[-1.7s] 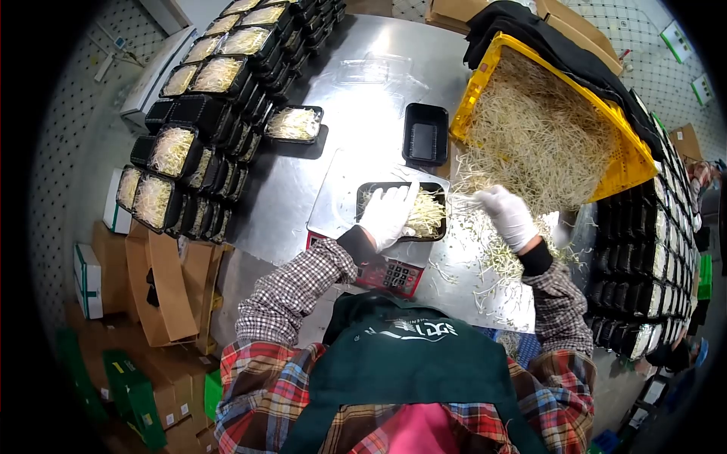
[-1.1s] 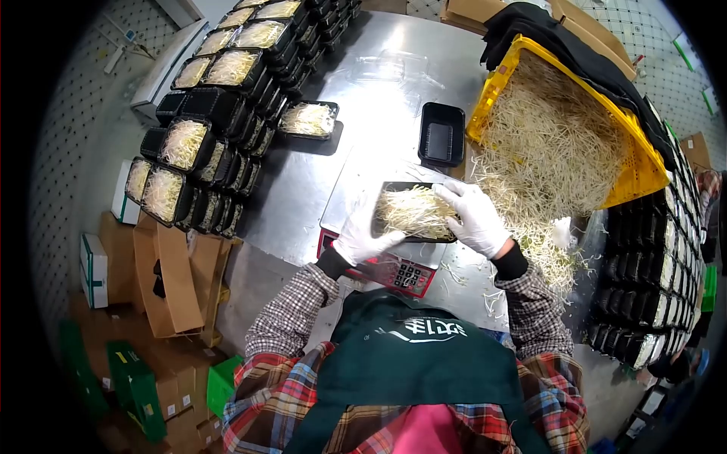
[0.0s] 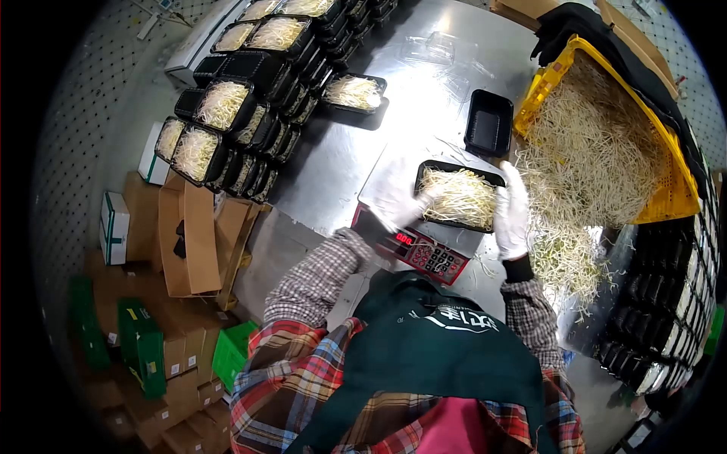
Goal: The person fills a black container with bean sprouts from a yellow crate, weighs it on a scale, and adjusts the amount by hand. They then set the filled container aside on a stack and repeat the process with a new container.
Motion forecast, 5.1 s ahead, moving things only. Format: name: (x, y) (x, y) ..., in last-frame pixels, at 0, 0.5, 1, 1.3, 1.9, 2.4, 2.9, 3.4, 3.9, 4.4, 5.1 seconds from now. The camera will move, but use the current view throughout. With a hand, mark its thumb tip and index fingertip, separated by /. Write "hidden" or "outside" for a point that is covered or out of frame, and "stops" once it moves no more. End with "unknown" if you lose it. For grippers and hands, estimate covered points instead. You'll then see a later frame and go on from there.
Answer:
left hand: (442, 193)/(419, 147) (456, 213)/(463, 177) (464, 232)/(461, 184) (460, 219)/(463, 184) (462, 212)/(464, 181) (415, 183)/(413, 159) (451, 205)/(461, 185) (418, 225)/(414, 154) (425, 230)/(432, 159) (392, 200)/(384, 166) (396, 199)/(397, 169)
right hand: (499, 186)/(506, 164) (465, 194)/(468, 182) (441, 153)/(453, 147) (469, 154)/(469, 154) (491, 173)/(492, 170) (513, 166)/(514, 166) (470, 215)/(464, 189) (496, 228)/(516, 186) (553, 214)/(557, 205) (572, 212)/(582, 194) (587, 205)/(586, 201)

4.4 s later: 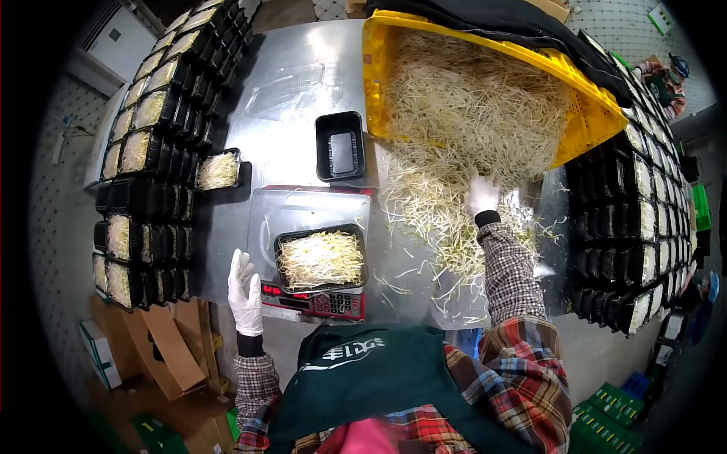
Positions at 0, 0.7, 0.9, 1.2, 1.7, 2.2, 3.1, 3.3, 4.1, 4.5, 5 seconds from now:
left hand: (256, 277)/(236, 251) (257, 275)/(245, 251) (266, 263)/(256, 240) (272, 252)/(270, 229) (315, 258)/(311, 234) (219, 251)/(214, 232) (313, 262)/(306, 235) (310, 264)/(303, 235) (264, 219)/(261, 197) (267, 169)/(263, 164) (263, 149)/(262, 154)
right hand: (470, 192)/(474, 168) (479, 181)/(477, 176) (498, 179)/(494, 177) (437, 193)/(426, 188) (359, 247)/(354, 239) (481, 220)/(480, 212) (332, 268)/(313, 254) (419, 256)/(408, 238) (396, 252)/(398, 231) (417, 307)/(419, 294) (360, 260)/(354, 247)

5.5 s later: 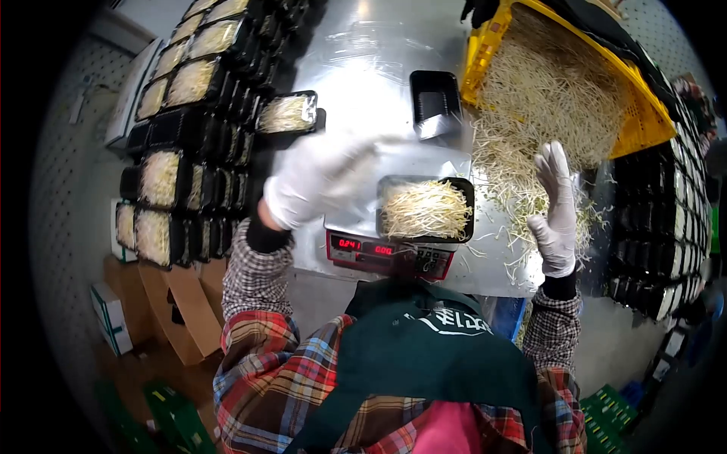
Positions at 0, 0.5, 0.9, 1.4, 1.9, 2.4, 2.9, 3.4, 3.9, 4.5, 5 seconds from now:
black plastic container: (426, 209) (428, 211) (424, 206) (424, 212) (334, 145) (280, 106) stops
black plastic container: (436, 103) (436, 103) (436, 103) (436, 103) (436, 103) (436, 103) (436, 103) (437, 83) (403, 145) (397, 186) (397, 186)
clear plastic lid: (407, 136) (437, 236) (431, 219) (427, 218) (320, 145) (277, 101) stops
left hand: (369, 150)/(400, 125) (388, 193)/(393, 183) (384, 180)/(380, 170) (386, 224)/(376, 217) (293, 177)/(284, 170) (285, 98)/(273, 83) (384, 98)/(389, 88) (447, 122)/(435, 115) (444, 178)/(437, 171) (529, 106)/(537, 81) (507, 59)/(503, 54)
right hand: (520, 215)/(558, 148) (476, 192)/(476, 177) (461, 181)/(459, 177) (464, 232)/(472, 221) (374, 169)/(385, 171) (335, 156)/(331, 135) (526, 207)/(539, 194) (560, 252)/(573, 240) (558, 182)/(575, 161) (521, 75)/(541, 47) (521, 72)/(524, 62)

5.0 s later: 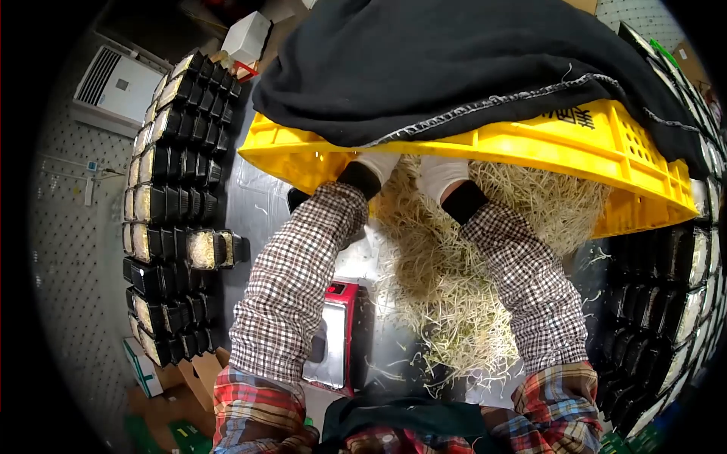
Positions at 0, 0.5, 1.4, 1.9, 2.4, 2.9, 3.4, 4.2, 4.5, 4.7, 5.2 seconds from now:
black plastic container: (315, 344) (315, 344) (315, 344) (315, 344) (315, 344) (315, 344) (315, 344) (284, 322) (325, 332) (285, 369) (257, 380)
handful of bean sprouts: hidden hidden hidden hidden (458, 321) (417, 336) (419, 317) (457, 311) (332, 358) (298, 360) (255, 378)
left hand: (397, 150)/(398, 139) (392, 146)/(399, 129) (423, 370)/(420, 319) (409, 320)/(410, 291) (411, 339)/(422, 317) (411, 387)/(414, 360) (410, 389)/(416, 369) (250, 322)/(248, 300) (297, 329)/(290, 308) (278, 364)/(275, 340) (258, 371)/(244, 334)
right hand: (420, 163)/(425, 143) (428, 175)/(423, 133) (448, 366)/(440, 314) (455, 321)/(442, 288) (475, 337)/(477, 310) (407, 356)/(399, 304) (402, 327)/(411, 279) (456, 328)/(457, 303) (350, 372)/(343, 346) (285, 360)/(275, 349) (273, 386)/(236, 359)

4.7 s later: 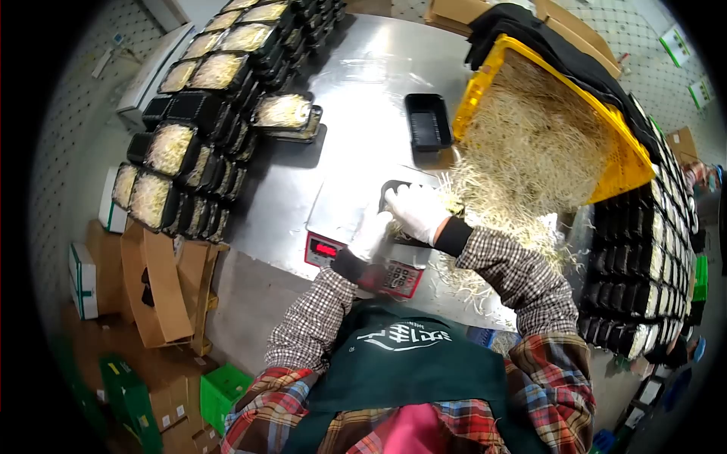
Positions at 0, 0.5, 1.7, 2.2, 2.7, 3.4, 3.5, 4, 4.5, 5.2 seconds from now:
black plastic container: (416, 211) (389, 213) (395, 212) (395, 212) (395, 212) (395, 212) (395, 212) (397, 210) (398, 211) (392, 213)
handful of bean sprouts: (420, 211) (387, 211) (391, 210) (395, 212) (395, 212) (395, 212) (395, 212) (395, 210) (403, 211) (392, 213)
left hand: (392, 215)/(392, 192) (348, 231)/(350, 181) (358, 185)/(371, 169) (476, 279)/(486, 239) (464, 264)/(460, 229) (456, 285)/(467, 266) (458, 295)/(466, 283) (400, 231)/(393, 177) (400, 230)/(401, 187) (350, 170)/(340, 155)
right hand: (398, 214)/(393, 198) (407, 223)/(381, 179) (413, 209)/(406, 199) (501, 260)/(508, 243) (475, 260)/(480, 233) (517, 227)/(518, 208) (527, 222)/(526, 203) (399, 216)/(398, 194) (485, 219)/(482, 217) (432, 194)/(426, 183)

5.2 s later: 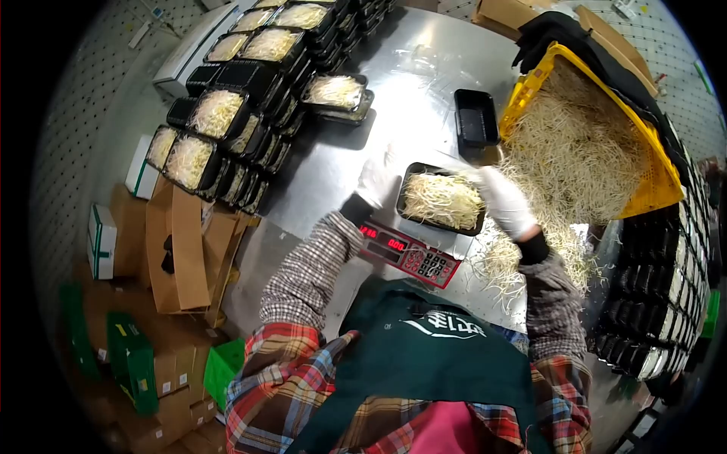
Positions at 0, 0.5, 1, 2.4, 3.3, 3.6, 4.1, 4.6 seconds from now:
left hand: (404, 152)/(394, 137) (449, 205)/(460, 177) (447, 192)/(451, 173) (444, 206)/(457, 174) (445, 207)/(460, 170) (442, 204)/(459, 170) (430, 105)/(435, 94) (407, 109)/(403, 108)
right hand: (482, 185)/(477, 173) (529, 222)/(533, 205) (470, 197)/(467, 178) (474, 217)/(484, 181) (538, 227)/(540, 222) (470, 211)/(480, 209) (546, 231)/(562, 221) (521, 275)/(533, 264)

